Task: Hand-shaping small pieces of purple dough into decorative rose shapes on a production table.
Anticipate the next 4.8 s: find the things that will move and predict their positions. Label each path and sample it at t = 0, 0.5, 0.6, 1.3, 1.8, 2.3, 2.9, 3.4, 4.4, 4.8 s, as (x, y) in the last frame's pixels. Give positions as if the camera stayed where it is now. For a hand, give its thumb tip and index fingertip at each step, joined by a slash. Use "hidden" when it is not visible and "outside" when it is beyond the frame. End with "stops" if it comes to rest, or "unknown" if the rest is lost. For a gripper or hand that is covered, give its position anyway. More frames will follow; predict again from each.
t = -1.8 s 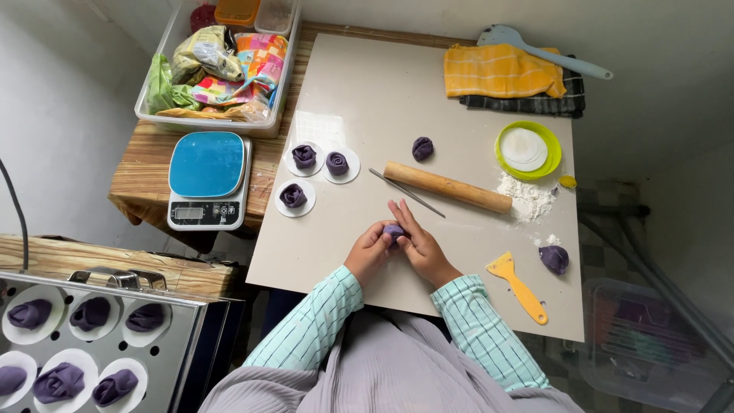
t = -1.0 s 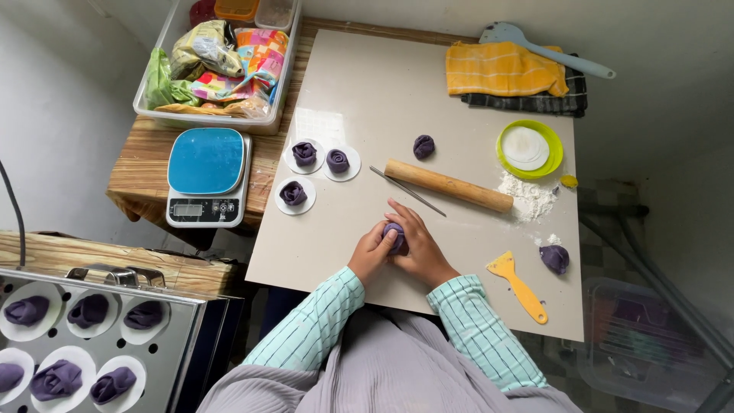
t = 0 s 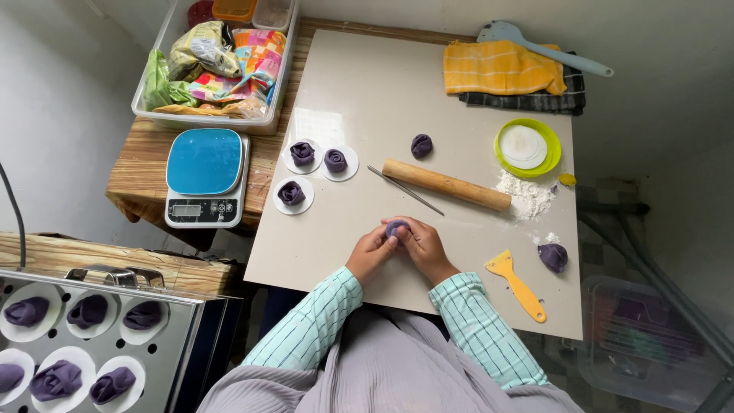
left hand: (398, 235)/(405, 229) (388, 234)/(399, 230) (390, 234)/(403, 231) (411, 251)/(406, 228) (382, 224)/(392, 215) (389, 229)/(393, 227) (377, 221)/(396, 222) (381, 220)/(391, 225) (388, 231)/(398, 227) (393, 234)/(406, 232)
right hand: (398, 226)/(386, 220) (396, 240)/(381, 217) (400, 245)/(387, 219) (387, 249)/(386, 219) (381, 250)/(379, 218) (375, 260)/(377, 219) (386, 243)/(380, 227) (397, 230)/(380, 208) (395, 231)/(378, 218) (383, 257)/(381, 222)

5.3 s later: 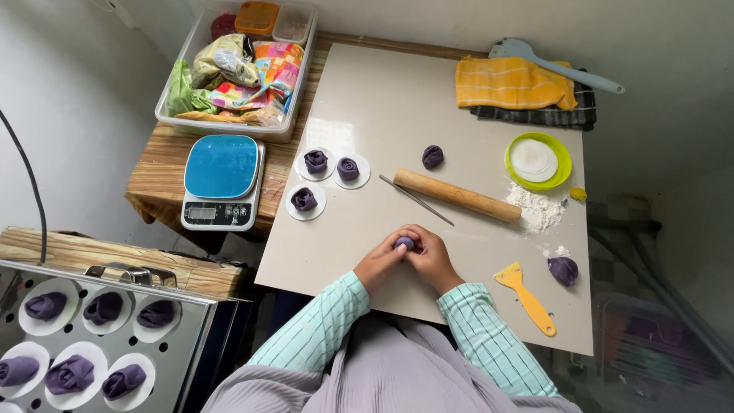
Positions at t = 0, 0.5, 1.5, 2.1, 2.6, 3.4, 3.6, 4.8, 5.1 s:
left hand: (405, 246)/(416, 239) (388, 231)/(411, 230) (412, 244)/(420, 244) (392, 233)/(402, 220) (403, 244)/(407, 228) (394, 233)/(409, 230) (392, 234)/(404, 232) (398, 244)/(402, 228) (409, 249)/(414, 237)
right hand: (399, 251)/(395, 233) (394, 268)/(393, 224) (408, 235)/(401, 235) (401, 241)/(395, 224) (399, 254)/(396, 230) (391, 271)/(392, 226) (390, 270)/(394, 230) (411, 251)/(403, 224) (402, 254)/(413, 253)

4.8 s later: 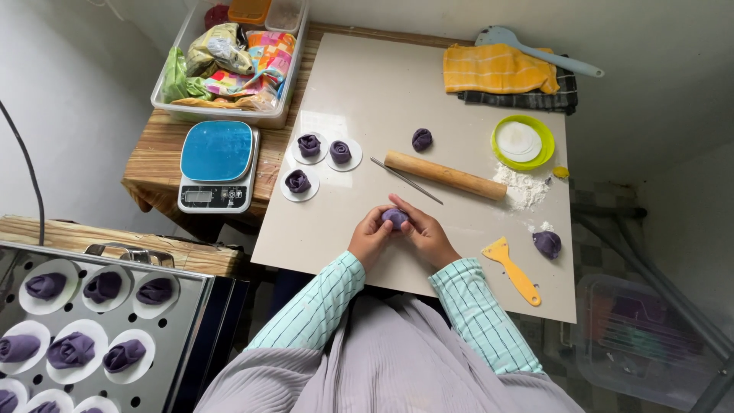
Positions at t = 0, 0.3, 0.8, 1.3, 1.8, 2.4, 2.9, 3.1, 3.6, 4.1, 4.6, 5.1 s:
small piece of purple dough: (395, 218) (401, 221) (402, 233) (399, 228) (396, 226) (393, 216) (394, 216) (393, 218) (399, 226) (393, 218) stops
left hand: (389, 219)/(393, 204) (399, 221)/(403, 210) (399, 222)/(400, 229) (388, 215)/(397, 220) (393, 220)/(395, 222) (379, 212)/(393, 201) (394, 222)/(393, 202) (396, 223)/(393, 207) (398, 228)/(393, 227) (388, 215)/(382, 210) (383, 211)/(378, 210) (392, 215)/(392, 203)
right hand: (400, 221)/(393, 197) (392, 226)/(404, 227) (405, 216)/(411, 240) (412, 208)/(405, 246) (392, 229)/(406, 243) (391, 230)/(393, 202) (395, 224)/(393, 201) (394, 226)/(391, 205) (409, 228)/(405, 226) (397, 226)/(399, 210) (400, 224)/(396, 214) (403, 223)/(407, 210)

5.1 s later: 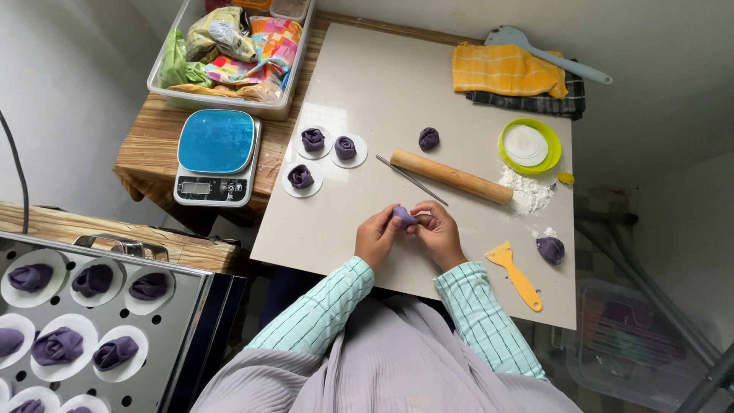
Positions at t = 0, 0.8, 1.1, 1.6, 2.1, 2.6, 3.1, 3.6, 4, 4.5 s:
small piece of purple dough: (404, 217) (402, 233) (404, 229) (404, 221) (411, 223) (412, 228) (409, 223) (417, 229) (414, 235) (415, 236)
left hand: (398, 216)/(398, 203) (410, 243)/(402, 233) (411, 242)/(404, 230) (399, 223)/(399, 215) (403, 222)/(404, 227) (411, 231)/(404, 240) (405, 226)/(401, 237) (421, 242)/(405, 245) (423, 242)/(407, 250) (413, 239)/(409, 243)
right hand: (408, 225)/(413, 212) (405, 240)/(388, 217) (409, 228)/(392, 213) (400, 229)/(403, 222) (405, 227)/(410, 243) (404, 237)/(410, 249) (420, 229)/(408, 236) (416, 214)/(425, 237) (425, 214)/(423, 246) (436, 215)/(416, 238)

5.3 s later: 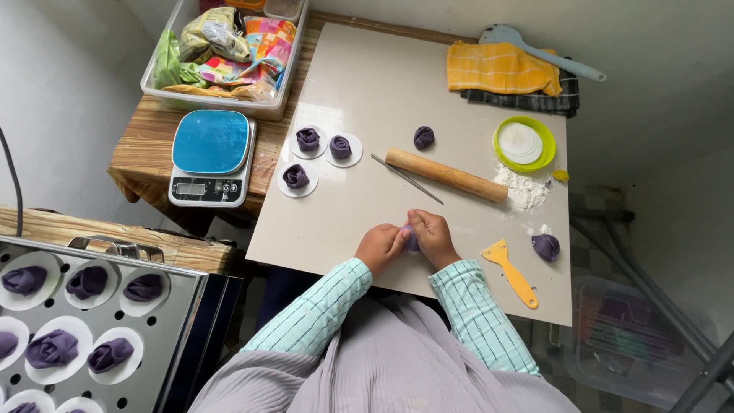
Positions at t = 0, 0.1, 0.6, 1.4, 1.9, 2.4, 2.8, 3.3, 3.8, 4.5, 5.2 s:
small piece of purple dough: (409, 237) (411, 236) (412, 237) (409, 223) (404, 220) (400, 224) (402, 221) (398, 218) (400, 217) (398, 224) (394, 222)
left hand: (408, 232)/(402, 244) (409, 228)/(406, 245) (406, 227)/(405, 247) (397, 216)/(398, 231) (410, 230)/(402, 223) (396, 225)/(392, 226) (408, 231)/(399, 213) (397, 225)/(393, 220) (405, 230)/(395, 201) (397, 224)/(394, 226) (393, 217)/(392, 208)
right hand: (411, 209)/(406, 229) (414, 208)/(408, 228) (421, 208)/(405, 229) (398, 229)/(398, 218) (412, 222)/(405, 215) (409, 218)/(398, 216) (418, 211)/(399, 211) (395, 237)/(407, 197) (401, 225)/(402, 206) (403, 218)/(401, 225) (395, 242)/(399, 207)

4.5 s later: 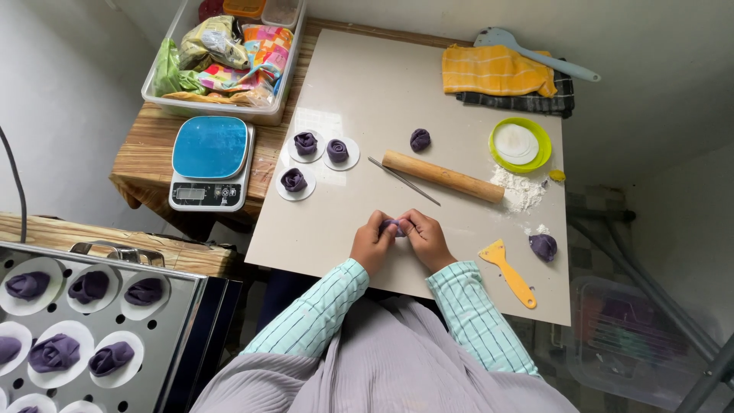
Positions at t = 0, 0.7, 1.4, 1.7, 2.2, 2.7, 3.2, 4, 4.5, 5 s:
left hand: (393, 225)/(391, 227) (390, 218)/(388, 210) (407, 240)/(396, 202) (393, 227)/(391, 206) (396, 231)/(386, 214) (391, 227)/(384, 213) (391, 222)/(392, 210) (375, 213)/(385, 212) (391, 223)/(403, 225) (394, 224)/(401, 203)
right hand: (399, 219)/(398, 226) (392, 243)/(395, 208) (419, 225)/(401, 204) (397, 222)/(399, 206) (396, 229)/(388, 216) (404, 211)/(390, 211) (389, 223)/(390, 200) (389, 224)/(387, 207) (378, 242)/(380, 225) (380, 241)/(383, 232)

